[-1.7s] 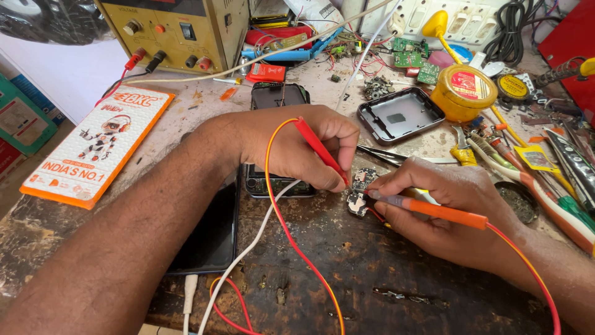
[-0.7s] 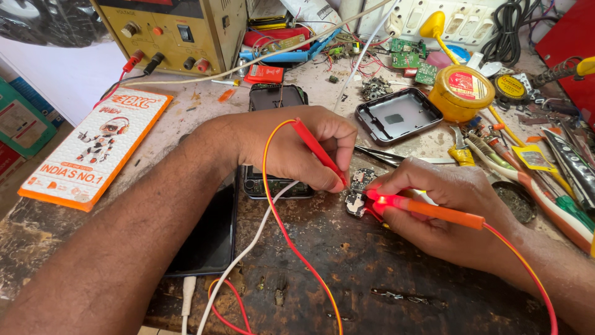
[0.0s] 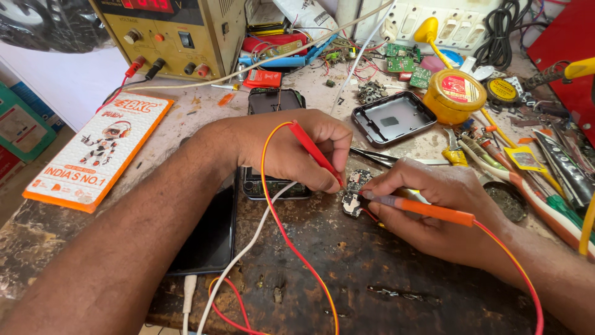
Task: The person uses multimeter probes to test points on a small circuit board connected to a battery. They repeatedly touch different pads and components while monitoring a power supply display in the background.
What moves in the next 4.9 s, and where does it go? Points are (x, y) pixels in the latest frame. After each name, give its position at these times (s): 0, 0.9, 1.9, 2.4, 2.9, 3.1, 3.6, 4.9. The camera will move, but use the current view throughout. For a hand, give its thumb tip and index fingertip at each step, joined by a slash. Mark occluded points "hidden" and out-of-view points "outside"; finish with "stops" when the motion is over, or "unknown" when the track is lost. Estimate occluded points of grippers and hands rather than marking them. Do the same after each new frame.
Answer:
red test probe: (315, 153) (315, 154) (312, 147) (311, 147) (315, 135) (307, 104) (338, 145) (352, 181)
orange test probe with indicator light: (423, 208) (423, 210) (462, 222) (453, 216) (446, 211) (444, 210) (462, 218) (440, 207)
yellow-taped lithium battery: (412, 197) (412, 197) (412, 197) (412, 197) (412, 197) (421, 207) (420, 213) (417, 211)
left hand: (333, 192)/(332, 179) (333, 191)/(333, 179) (334, 182)/(336, 167) (340, 180)/(336, 167) (348, 165)/(355, 160) (364, 107)/(344, 148) (373, 161)/(351, 169) (339, 185)/(370, 165)
right hand: (374, 209)/(376, 195) (377, 207)/(378, 193) (394, 199)/(386, 182) unknown

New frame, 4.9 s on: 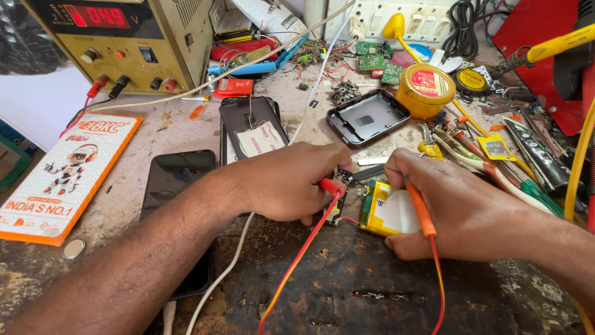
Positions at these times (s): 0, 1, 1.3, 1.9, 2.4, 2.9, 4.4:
red test probe: (330, 187) (307, 217) (325, 206) (346, 213) (347, 240) (296, 128) (299, 221)
orange test probe with indicator light: (418, 205) (460, 253) (505, 207) (441, 254) (434, 261) (512, 186) (451, 235)
small black circuit board: (336, 203) (351, 244) (349, 241) (352, 227) (352, 221) stops
yellow-taped lithium battery: (397, 210) (410, 235) (419, 235) (407, 238) (408, 240) (425, 232) (425, 232)
left hand: (317, 193)/(347, 169) (334, 220)/(335, 218) (355, 206)/(330, 204) (331, 219)/(345, 185) (344, 250)/(353, 188) (359, 131)/(347, 144) (339, 246)/(336, 234)
right hand: (393, 252)/(398, 187) (434, 277)/(434, 231) (451, 258)/(433, 183) (409, 251)/(423, 231) (406, 247)/(410, 240) (440, 168)/(411, 160) (415, 244)/(409, 228)

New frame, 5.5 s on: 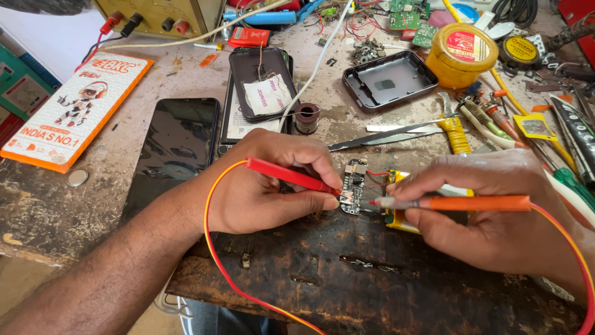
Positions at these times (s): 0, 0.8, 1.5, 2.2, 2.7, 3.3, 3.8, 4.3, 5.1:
orange test probe with indicator light: (456, 203) (390, 209) (520, 154) (467, 210) (461, 220) (459, 219) (457, 217) (453, 216) (452, 214)
right hand: (416, 214)/(401, 197) (364, 213)/(369, 185) (445, 149)/(422, 134) (426, 215)/(420, 196) (421, 230)/(423, 206) (417, 229)/(419, 207) (412, 225)/(416, 203) stops

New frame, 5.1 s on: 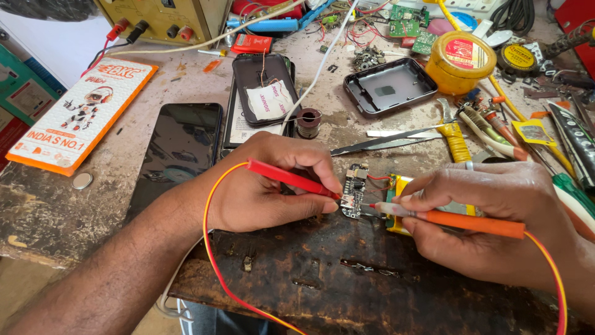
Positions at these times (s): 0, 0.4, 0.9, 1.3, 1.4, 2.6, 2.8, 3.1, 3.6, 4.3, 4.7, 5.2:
orange test probe with indicator light: (452, 220) (454, 220) (457, 215) (455, 212) (455, 212) (454, 210) (452, 208) (451, 209) (450, 209) (448, 206) (449, 207) (444, 206)
right hand: (414, 229)/(415, 207) (417, 229)/(416, 205) (417, 226)/(415, 201) (412, 218)/(411, 193) (413, 219)/(412, 194) (418, 219)/(419, 195) (411, 217)/(415, 195) stops

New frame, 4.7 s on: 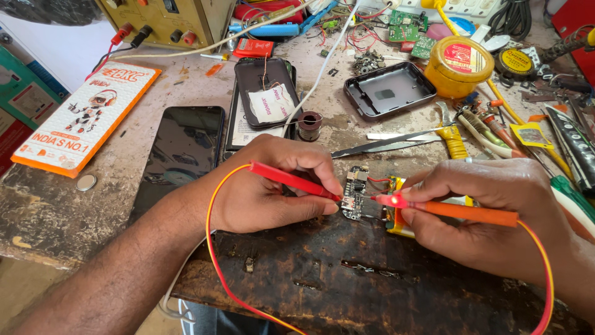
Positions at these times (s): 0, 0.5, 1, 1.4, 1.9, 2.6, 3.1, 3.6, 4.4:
orange test probe with indicator light: (448, 209) (443, 208) (439, 208) (457, 198) (449, 201) (401, 114) (355, 124) stops
right hand: (412, 220)/(414, 196) (412, 220)/(413, 196) (407, 220)/(408, 197) (414, 205)/(422, 190) (409, 210)/(416, 194) (382, 151)/(373, 141) (349, 160)/(344, 142) (348, 159)/(340, 145) (350, 155)/(343, 139)

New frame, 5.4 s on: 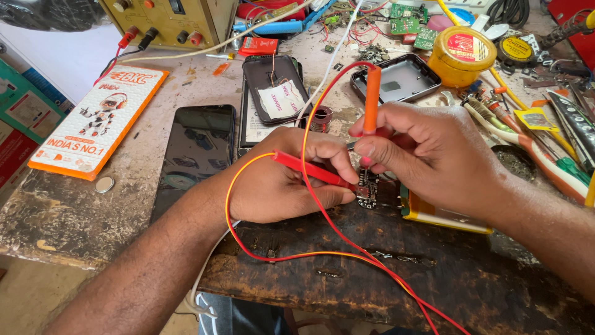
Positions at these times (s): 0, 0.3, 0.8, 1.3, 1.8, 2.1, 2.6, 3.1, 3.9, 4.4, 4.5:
red test probe: (314, 170) (314, 172) (312, 175) (309, 176) (308, 184) (308, 184) (306, 185) stops
orange test probe with indicator light: (371, 114) (399, 94) (474, 113) (465, 176) (456, 188) (452, 190) (454, 190) (452, 146) (445, 136) (423, 118) (422, 119)
right hand: (367, 150)/(358, 135) (384, 132)/(373, 119) (436, 135)/(432, 119) (432, 181)/(413, 156) (424, 200)/(413, 180) (421, 203)/(409, 181) (420, 201)/(402, 175) (421, 160)/(410, 154) (419, 143)/(405, 147) (407, 118)/(398, 147) (406, 119)/(399, 147)

